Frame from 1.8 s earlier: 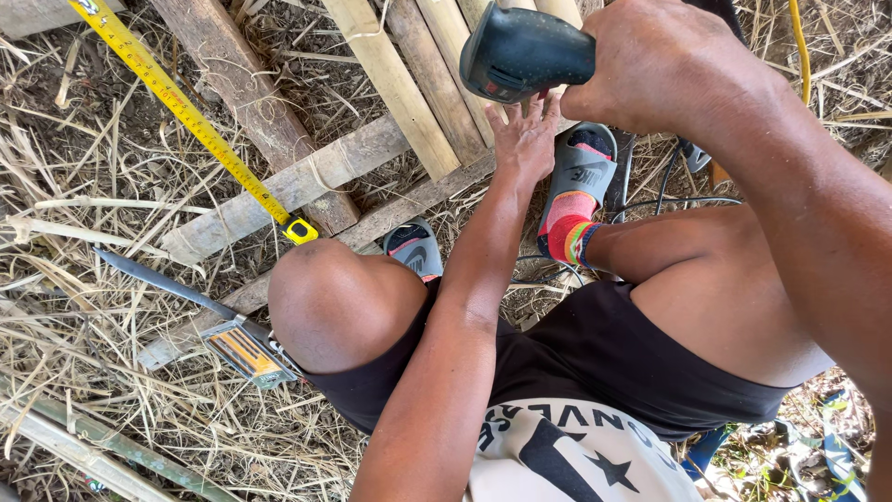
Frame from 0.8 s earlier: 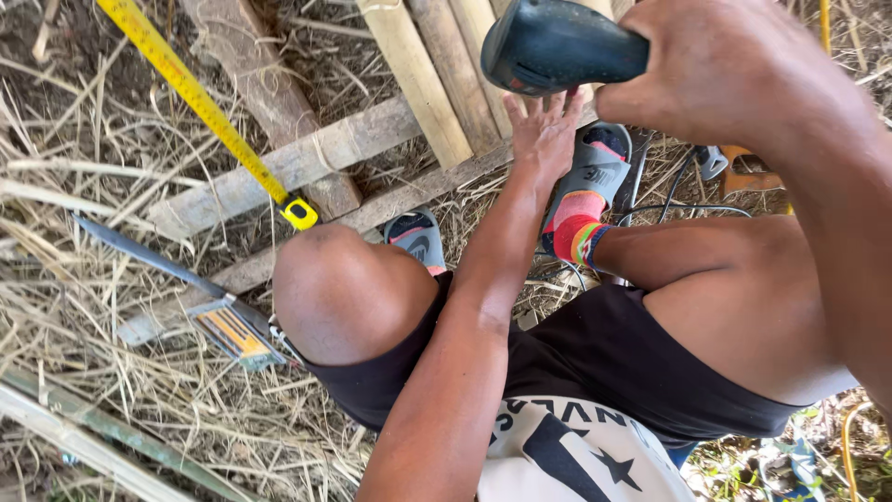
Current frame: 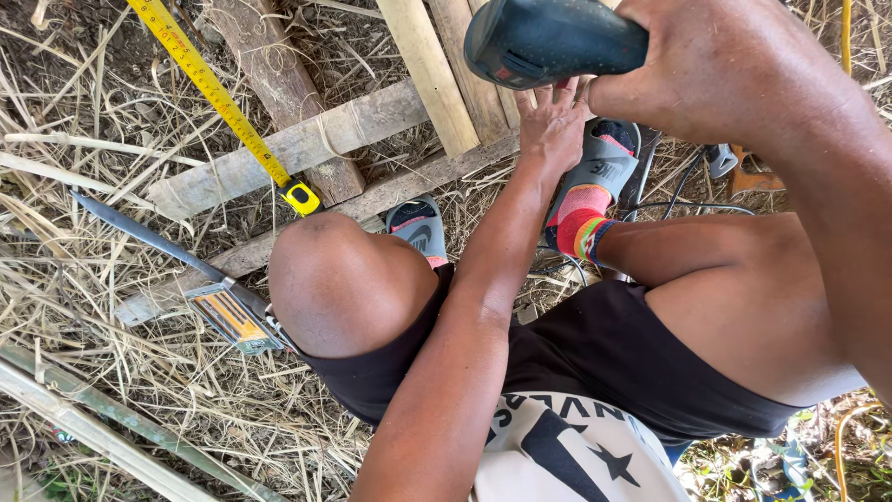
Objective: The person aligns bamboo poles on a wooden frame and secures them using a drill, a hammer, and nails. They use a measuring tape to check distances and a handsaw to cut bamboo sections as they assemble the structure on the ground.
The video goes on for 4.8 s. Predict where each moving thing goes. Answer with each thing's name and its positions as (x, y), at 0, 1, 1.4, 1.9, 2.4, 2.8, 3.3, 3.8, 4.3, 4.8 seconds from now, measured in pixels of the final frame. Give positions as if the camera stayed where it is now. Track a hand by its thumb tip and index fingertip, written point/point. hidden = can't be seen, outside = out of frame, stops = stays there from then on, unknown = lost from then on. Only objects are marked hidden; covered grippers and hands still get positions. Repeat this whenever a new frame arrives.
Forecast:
dark green electric drill: (548, 42) (542, 44) (543, 43) (540, 47) (542, 41) (544, 44) (521, 35) stops
left hand: (564, 134)/(591, 76) (504, 133)/(510, 128) stops
right hand: (609, 100)/(606, 45) (602, 90)/(599, 29) (607, 83)/(610, 28) (603, 83)/(618, 39) (613, 73)/(638, 47) (611, 84)/(636, 46) (576, 79)/(600, 20) (567, 82)/(593, 18) (569, 82)/(586, 15) (565, 83)/(579, 7)

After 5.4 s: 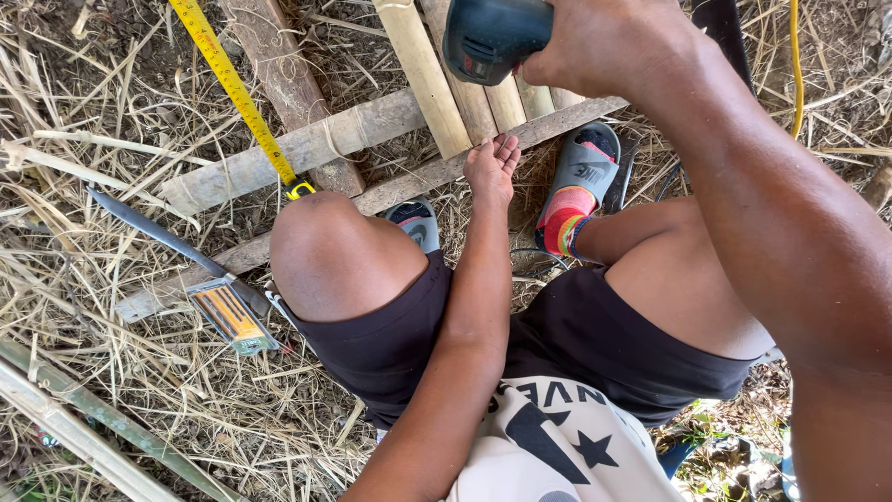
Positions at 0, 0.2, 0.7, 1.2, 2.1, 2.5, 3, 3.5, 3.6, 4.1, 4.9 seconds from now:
dark green electric drill: (495, 38) (506, 35) (513, 39) (505, 43) (504, 36) (506, 40) (506, 37) (502, 41) (499, 45) (500, 53) (497, 62)
right hand: (531, 78)/(543, 19) (545, 70)/(569, 28) (557, 74)/(579, 30) (543, 81)/(556, 30) (548, 82)/(574, 50) (553, 84)/(571, 54) (547, 81)/(575, 52) (546, 84)/(572, 53) (546, 84)/(572, 55) (551, 95)/(566, 69) (548, 102)/(544, 62)

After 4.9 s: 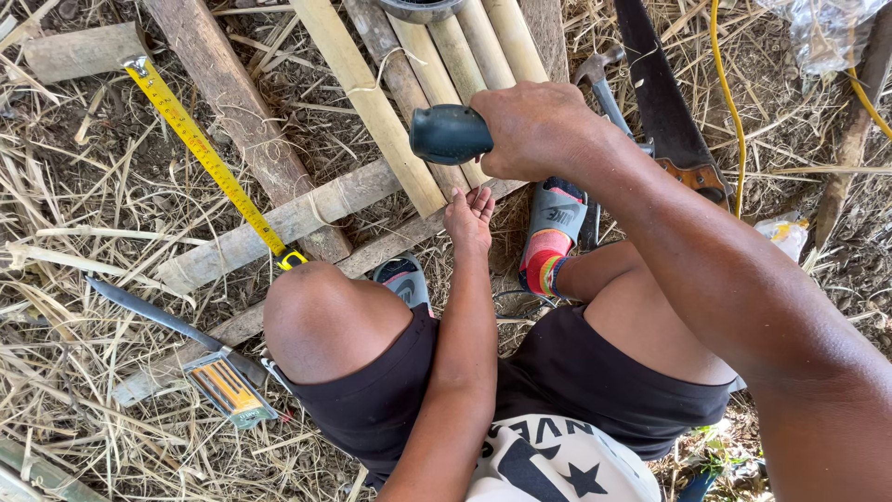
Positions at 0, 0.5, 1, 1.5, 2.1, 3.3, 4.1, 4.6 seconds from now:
dark green electric drill: (450, 134) (450, 134) (448, 127) (442, 145) (444, 142) (815, 117) hidden hidden
claw hammer: (609, 105) (609, 105) (609, 105) (609, 105) (609, 105) (609, 105) (609, 105) (670, 75)
left hand: (453, 189)/(467, 190) (454, 190)/(465, 191) (453, 189)/(468, 188) (454, 189)/(469, 188) (461, 191)/(475, 190) (492, 222)/(493, 232) (522, 213)/(517, 223) (486, 148)/(489, 147)
right hand: (499, 163)/(492, 128) (499, 160)/(494, 128) (498, 155)/(497, 126) (490, 168)/(486, 137) (493, 169)/(494, 140) (835, 161)/(813, 164) (687, 145)/(686, 151) (654, 169)/(657, 167)

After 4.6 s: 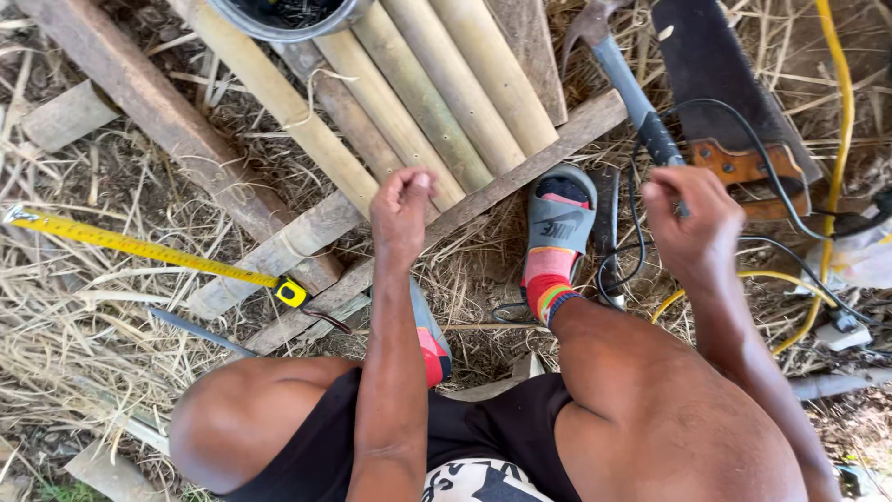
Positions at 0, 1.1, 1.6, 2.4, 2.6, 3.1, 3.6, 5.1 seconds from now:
claw hammer: (634, 100) (604, 77) (545, 149) (563, 165) (565, 181) (558, 201) (576, 182) (506, 157)
left hand: (424, 180)/(431, 174) outside outside (464, 102)/(463, 94) (466, 102)/(464, 94) (466, 106)/(464, 98) (469, 107)/(468, 100) (490, 151)/(436, 54)
right hand: (653, 188)/(660, 183) (624, 130)/(636, 117) (568, 214)/(569, 197) (576, 231)/(575, 212) (591, 249)/(594, 226) (589, 261)/(591, 236) (600, 250)/(609, 224) (566, 195)/(586, 170)

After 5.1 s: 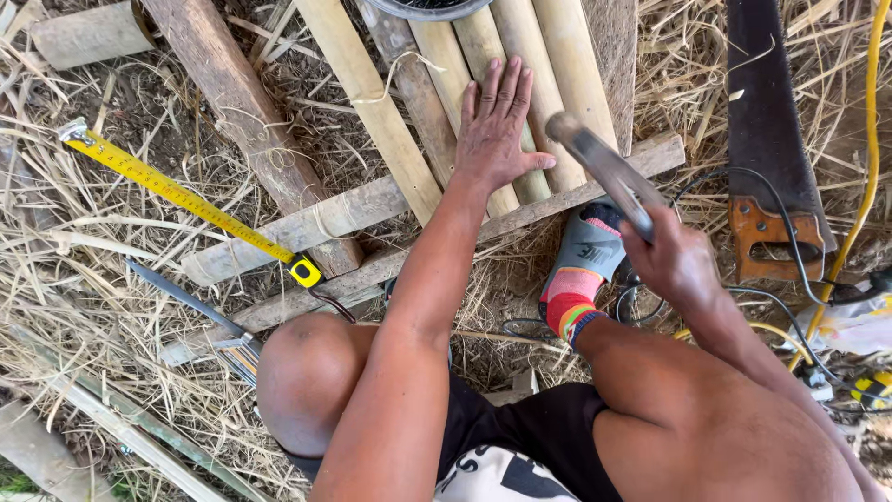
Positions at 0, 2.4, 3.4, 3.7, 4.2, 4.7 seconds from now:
claw hammer: (613, 181) (599, 179) (602, 185) (613, 181) (623, 168) (637, 172)
right hand: (625, 229)/(647, 210) (603, 215)/(617, 208) (606, 222)/(618, 216) (602, 222)/(614, 219) (602, 221)/(606, 213) (617, 220)/(619, 217)

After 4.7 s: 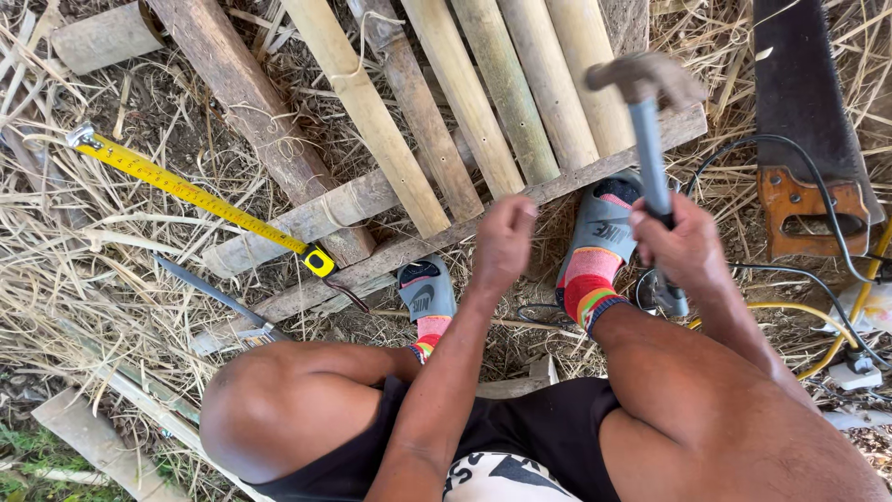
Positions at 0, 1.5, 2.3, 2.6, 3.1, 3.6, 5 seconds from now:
claw hammer: (652, 165) (706, 149) (702, 138) (753, 164) (718, 149) (722, 159) (607, 282)
wide grey bamboo crosspiece: (304, 223) (286, 230) (277, 236) (277, 239) (300, 256) (309, 268) (347, 229)
pale bamboo slat: (588, 59) (588, 59) (605, 54) (616, 52) (601, 84) (584, 128) (415, 171)
pale bamboo slat: (549, 84) (549, 84) (547, 76) (553, 73) (555, 101) (562, 135) (453, 143)
left hand: (529, 205)/(531, 203) (355, 141)/(354, 145) (355, 142)/(353, 144) (358, 142)/(357, 144) (378, 175)/(376, 178) (390, 186)/(387, 189) (332, 282)/(330, 280)
right hand: (630, 219)/(633, 215) (685, 189)/(701, 191) (701, 174)/(726, 169) (721, 205)/(737, 211) (698, 198)/(713, 197) (701, 208)/(718, 208) (436, 241)/(438, 211)

